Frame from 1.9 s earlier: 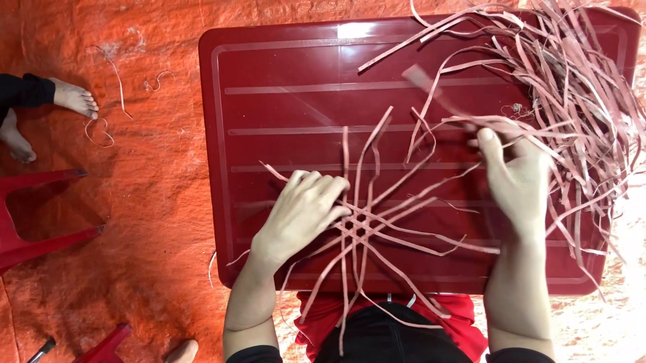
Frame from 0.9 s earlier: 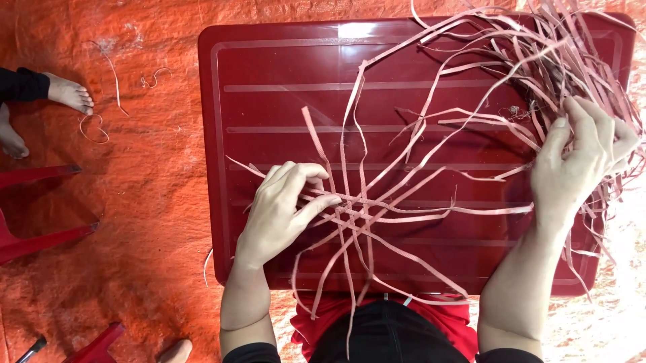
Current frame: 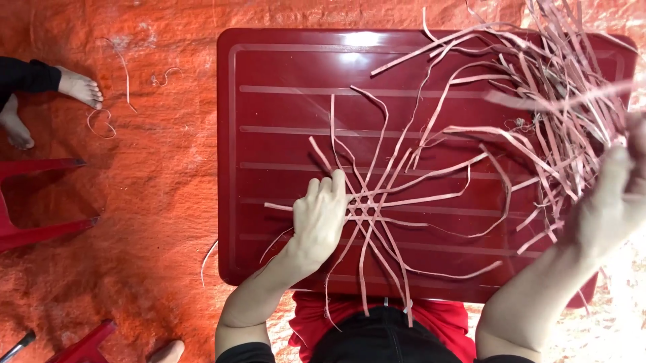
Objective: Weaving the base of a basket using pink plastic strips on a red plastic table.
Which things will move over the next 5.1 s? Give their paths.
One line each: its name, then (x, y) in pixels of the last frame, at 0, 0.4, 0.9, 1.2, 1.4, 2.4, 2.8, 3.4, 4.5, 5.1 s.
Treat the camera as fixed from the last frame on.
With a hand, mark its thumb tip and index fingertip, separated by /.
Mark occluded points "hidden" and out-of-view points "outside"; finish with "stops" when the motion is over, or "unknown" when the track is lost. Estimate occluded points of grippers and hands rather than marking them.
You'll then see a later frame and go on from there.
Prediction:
woven pink strip basket base: (363, 206) (365, 208) (366, 206) (369, 201) (366, 199) (375, 197) (377, 198) (376, 198) (365, 197) (376, 196)
single pink plastic strip: (575, 99) (579, 230) (605, 126) (513, 185) (460, 178) (385, 181) (385, 181) (385, 182) (385, 185) (337, 247)
left hand: (336, 194)/(335, 180) (351, 197)/(340, 180) (379, 219)/(373, 183) (387, 209)/(384, 181) (375, 210)/(379, 182) (368, 205)/(368, 186) (372, 204)/(374, 187) (370, 203)/(371, 186) (353, 173)/(345, 138) (366, 173)/(349, 136)
right hand: (612, 141)/(632, 115) (640, 210)/outside outside (518, 175)/(512, 175) (469, 194)/(457, 188) (392, 202)/(394, 180) (390, 203)/(391, 184) (392, 203)/(394, 186) (405, 211)/(387, 188) (358, 258)/(357, 250)

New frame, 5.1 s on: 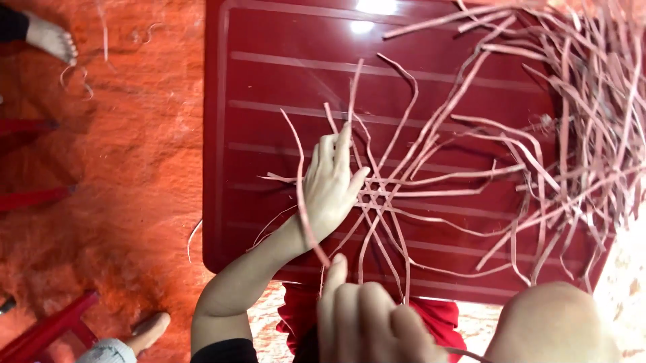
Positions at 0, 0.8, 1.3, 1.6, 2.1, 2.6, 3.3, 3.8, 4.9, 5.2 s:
woven pink strip basket base: (374, 194) (368, 193) (369, 193) (371, 198) (374, 205) (363, 212) (351, 203) (351, 204) (344, 203) (341, 206)
single pink plastic strip: (328, 264) (419, 150) (419, 157) (439, 149) (440, 149) (479, 157) (601, 189) (478, 162) (451, 157) (449, 164)
left hand: (365, 168)/(348, 125) (362, 168)/(338, 124) (365, 170)/(364, 149) (362, 177)/(370, 178) (368, 191)/(381, 193) (375, 191)/(386, 166) (359, 172)/(360, 164) (360, 171)/(361, 162) (381, 184)/(373, 147) (374, 205)/(372, 192)
right hand: (352, 280)/(351, 268) (420, 156)/(409, 161) (420, 159)/(411, 163) (439, 157)/(433, 159) (439, 155)/(436, 157) (475, 169)/(471, 173) (575, 207)/(578, 211) (474, 171)/(473, 175) (444, 170)/(443, 164) (443, 180)/(445, 176)

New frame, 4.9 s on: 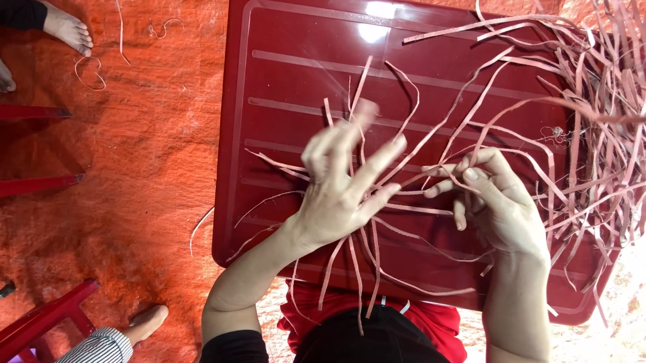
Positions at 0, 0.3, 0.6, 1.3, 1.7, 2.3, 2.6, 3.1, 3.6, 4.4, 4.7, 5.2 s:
woven pink strip basket base: (363, 200) (360, 203) (335, 213) (378, 245) (393, 216) (395, 213) (402, 208) stops
single pink plastic strip: (473, 161) (472, 167) (588, 174) hidden hidden (449, 217) (437, 187) (444, 184) (435, 184) (431, 186) (432, 186) (460, 172)
left hand: (401, 183)/(399, 147) (391, 204)/(391, 191) (376, 215)/(373, 204) (372, 208)/(368, 203) (371, 198)/(373, 194) (354, 218)/(342, 187) (364, 258)/(348, 203) (374, 220)/(384, 199) (373, 214)/(381, 196) (376, 203)/(382, 199) (378, 214)/(384, 197) (391, 173)/(368, 114)
right hand: (466, 174)/(465, 167) (465, 183)/(467, 179) (576, 172)/(578, 173) outside outside (455, 238)/(447, 233) (435, 197)/(431, 192) (442, 193)/(433, 191) (438, 192)/(431, 190) (434, 192)/(426, 194) (433, 193)/(425, 192) (458, 178)/(448, 176)

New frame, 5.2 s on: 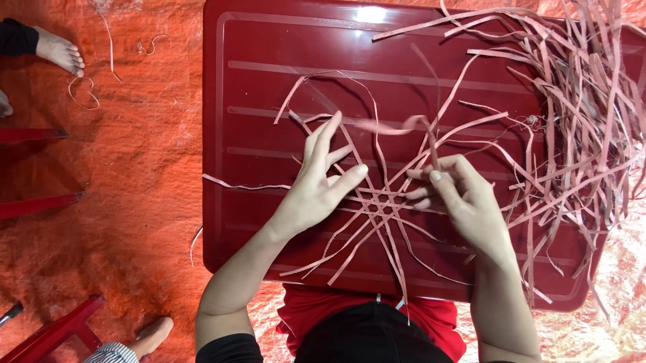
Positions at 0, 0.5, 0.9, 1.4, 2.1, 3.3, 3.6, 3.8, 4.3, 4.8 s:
woven pink strip basket base: (381, 204) (381, 204) (377, 203) (380, 209) (377, 208) (378, 208) (379, 207) (375, 211) (374, 217) (370, 222)
single pink plastic strip: (435, 166) (432, 167) (430, 166) (427, 168) (467, 162) (412, 184) (419, 181) (412, 178) (399, 179) (381, 190)
left hand: (363, 172)/(339, 116) (347, 160)/(326, 126) (349, 153)/(343, 124) (384, 187)/(396, 181) (371, 191)/(392, 186) (394, 199)/(406, 192) (391, 182)/(379, 154) (391, 189)/(375, 160) (356, 183)/(354, 184) (351, 185)/(345, 186)
right hand: (434, 173)/(424, 171) (430, 171)/(419, 170) (424, 170)/(415, 169) (425, 171)/(416, 171) (481, 170)/(478, 170) (436, 187)/(412, 183) (425, 193)/(408, 162) (429, 191)/(432, 170) (436, 188)/(431, 183) (395, 235)/(414, 207)

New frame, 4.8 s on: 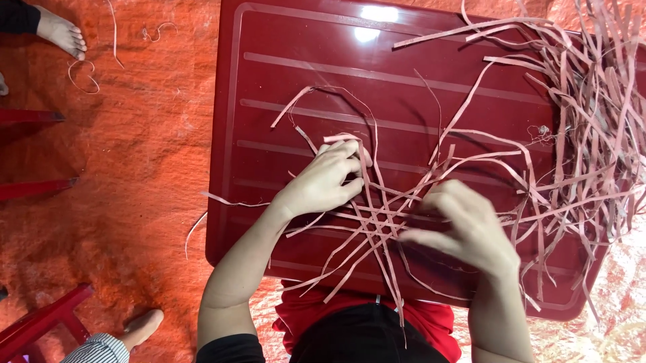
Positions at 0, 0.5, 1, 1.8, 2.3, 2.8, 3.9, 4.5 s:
single pink plastic strip: (394, 192) (383, 198) (379, 198) (380, 197) (381, 195) (390, 194) hidden hidden
left hand: (363, 185)/(356, 186) (356, 199)/(347, 199) (331, 181)/(337, 164) (355, 190)/(359, 190) (350, 196)/(361, 188) (371, 203)/(379, 192) (368, 202)/(373, 200) (366, 201)/(371, 203)
right hand: (405, 237)/(426, 210) (393, 229)/(395, 191) (394, 226)/(395, 193) (392, 229)/(396, 193) (392, 226)/(391, 189) (394, 224)/(393, 194) (393, 224)/(387, 195) (392, 223)/(386, 196)

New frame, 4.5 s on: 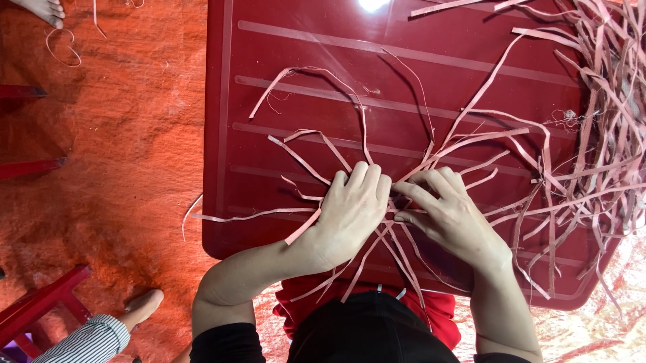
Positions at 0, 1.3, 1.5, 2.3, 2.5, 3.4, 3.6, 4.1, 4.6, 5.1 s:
woven pink strip basket base: (387, 209) (385, 210) (385, 211) (385, 211) (386, 211) (386, 210) (386, 210) (385, 182) (383, 169) (384, 169)
single pink plastic strip: hidden hidden hidden hidden hidden hidden hidden (392, 162) (389, 146) (390, 146)
left hand: (369, 189)/(375, 192) (359, 214)/(379, 189) (358, 209)/(379, 187) (362, 200)/(379, 187) (361, 199)/(379, 186) (367, 197)/(379, 187) (367, 197)/(379, 187) (361, 170)/(381, 151) (356, 160)/(373, 137) (359, 175)/(374, 137)
right hand: (396, 214)/(392, 186) (394, 226)/(391, 184) (396, 226)/(391, 184) (393, 225)/(391, 184) (393, 223)/(392, 185) (395, 222)/(392, 185) (394, 223)/(393, 185) (402, 200)/(407, 164) (407, 189)/(413, 160) (405, 193)/(412, 162)

